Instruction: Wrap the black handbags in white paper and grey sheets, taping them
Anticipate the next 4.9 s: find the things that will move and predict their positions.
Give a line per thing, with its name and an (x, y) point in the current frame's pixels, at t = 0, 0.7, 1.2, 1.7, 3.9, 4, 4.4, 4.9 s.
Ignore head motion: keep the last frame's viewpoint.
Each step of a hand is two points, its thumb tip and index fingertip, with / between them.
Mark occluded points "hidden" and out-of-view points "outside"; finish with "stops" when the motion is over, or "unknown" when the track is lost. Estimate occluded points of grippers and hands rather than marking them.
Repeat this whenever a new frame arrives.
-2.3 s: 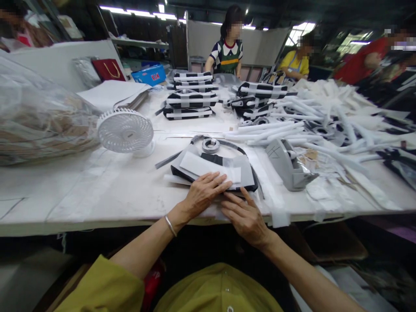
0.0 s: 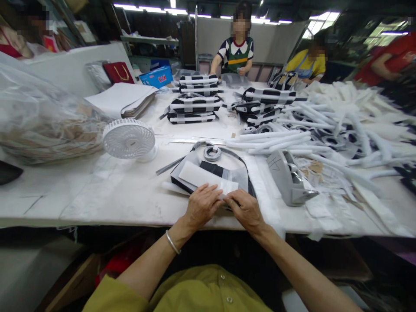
translucent white paper strip: (227, 185) (226, 184) (225, 186) (226, 185) (226, 187) (226, 190) (224, 192) (224, 193)
left hand: (222, 200)/(224, 193) (219, 193)/(223, 193) (218, 191)/(220, 196) (220, 198)/(226, 195) (226, 215)/(230, 197) (225, 215)/(230, 197) (225, 212)/(231, 196) (223, 207)/(229, 196)
right hand: (225, 198)/(225, 202) (227, 189)/(228, 195) (226, 190)/(228, 195) (225, 189)/(228, 194) (317, 202)/(329, 210) (310, 203)/(320, 209) (227, 195)/(227, 196) (224, 194)/(223, 194)

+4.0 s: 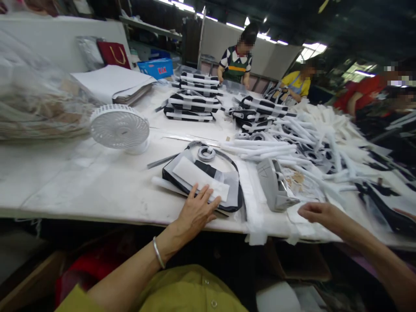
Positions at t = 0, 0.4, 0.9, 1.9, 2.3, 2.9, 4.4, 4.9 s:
translucent white paper strip: (217, 191) (215, 193) (214, 193) (218, 190) (219, 188) (219, 189) (221, 183) (228, 183)
left hand: (214, 215)/(221, 198) (214, 213)/(222, 197) (213, 207)/(220, 197) (213, 206)/(220, 196) (213, 206)/(220, 197) (214, 205)/(220, 196) (195, 183)/(202, 175) (188, 187)/(193, 180)
right hand: (293, 208)/(300, 214) (218, 195)/(219, 196) (216, 194)/(215, 194) (213, 184)/(217, 175) (219, 181)/(222, 168) (215, 181)/(217, 168) (218, 201)/(212, 189) (197, 196)/(194, 180)

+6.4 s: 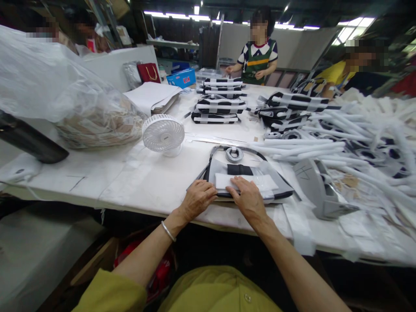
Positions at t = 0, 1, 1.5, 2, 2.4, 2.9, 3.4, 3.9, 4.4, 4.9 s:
left hand: (217, 195)/(217, 194) (217, 197)/(223, 194) (222, 191)/(220, 191) (219, 189)/(226, 185) (217, 200)/(227, 191) (217, 189)/(219, 193) (219, 199)/(223, 194) (219, 196)/(224, 191) (222, 190)/(230, 181) (213, 191)/(224, 187)
right hand: (229, 187)/(230, 179) (223, 205)/(227, 182) (232, 199)/(231, 180) (231, 200)/(228, 182) (233, 199)/(228, 184) (225, 200)/(231, 181) (230, 198)/(229, 183) (224, 203)/(229, 182) (231, 193)/(230, 178) (220, 197)/(222, 182)

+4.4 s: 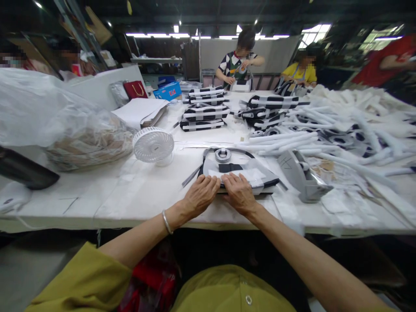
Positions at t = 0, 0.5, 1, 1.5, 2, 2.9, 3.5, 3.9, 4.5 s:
black handbag in grey and white wrapping: (234, 174) (230, 180) (218, 176) (215, 171) (214, 171) (225, 170) (226, 184) stops
translucent white paper strip: hidden (284, 202) (284, 202) (279, 195) (272, 199) (220, 215) (215, 187) (212, 168) (212, 169)
left hand: (213, 190)/(220, 180) (205, 192)/(215, 186) (192, 188)/(194, 178) (189, 189)/(191, 179) (189, 189)/(188, 180) (191, 190)/(198, 179) (209, 200)/(215, 193) stops
right hand: (224, 192)/(221, 178) (213, 197)/(213, 183) (283, 191)/(279, 190) (277, 194)/(278, 198) (266, 189)/(268, 194) (207, 194)/(204, 187) (227, 171)/(224, 172) (218, 168)/(210, 169) (221, 168)/(219, 170)

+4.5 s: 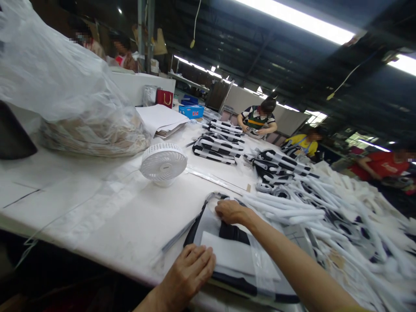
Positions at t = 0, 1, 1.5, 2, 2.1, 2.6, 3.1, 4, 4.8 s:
black handbag in grey and white wrapping: (237, 253) (235, 247) (233, 248) (233, 248) (234, 248) (234, 247) (235, 245) (249, 254) (245, 250)
translucent white paper strip: (213, 212) (215, 206) (218, 207) (220, 207) (217, 207) (217, 209) (220, 200) (219, 245) (226, 211)
left hand: (208, 269)/(217, 258) (214, 267)/(222, 256) (214, 265)/(222, 256) (215, 266)/(222, 256) (214, 266)/(222, 257) (214, 265)/(222, 256) (218, 264)/(225, 255) (214, 272)/(225, 261) (213, 272)/(225, 263)
right hand: (224, 216)/(221, 217) (218, 210)/(217, 194) (217, 205)/(222, 199) (222, 203)/(220, 204) (222, 200)/(220, 202) (218, 206)/(223, 211) (220, 193)/(223, 194) (223, 261)/(217, 262) (233, 186)/(232, 188)

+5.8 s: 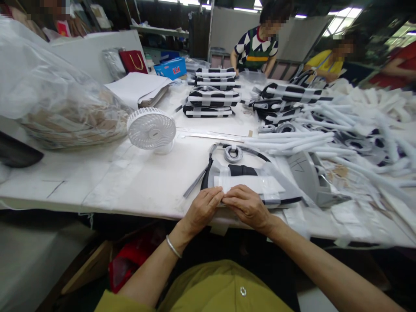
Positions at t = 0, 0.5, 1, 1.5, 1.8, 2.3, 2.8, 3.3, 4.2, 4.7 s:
black handbag in grey and white wrapping: (248, 183) (248, 182) (247, 176) (245, 176) (246, 176) (247, 175) (248, 175) stops
translucent white paper strip: (224, 182) (225, 182) (226, 177) (225, 177) (225, 177) (224, 181) (224, 199) (224, 176) (224, 173) (225, 169)
left hand: (218, 202)/(226, 194) (219, 199)/(227, 192) (223, 194)/(226, 190) (221, 195)/(224, 194) (219, 195)/(226, 193) (220, 192)/(226, 193) (220, 193)/(225, 193) (225, 200)/(223, 192) (222, 181)/(222, 184) (226, 183)/(230, 178)
right hand: (227, 203)/(220, 203) (229, 202)/(224, 201) (227, 196)/(225, 197) (226, 198)/(223, 196) (225, 196)/(225, 197) (233, 229)/(221, 221) (232, 226)/(217, 227) (230, 185)/(225, 185) (223, 172)/(227, 176) (223, 172)/(228, 173)

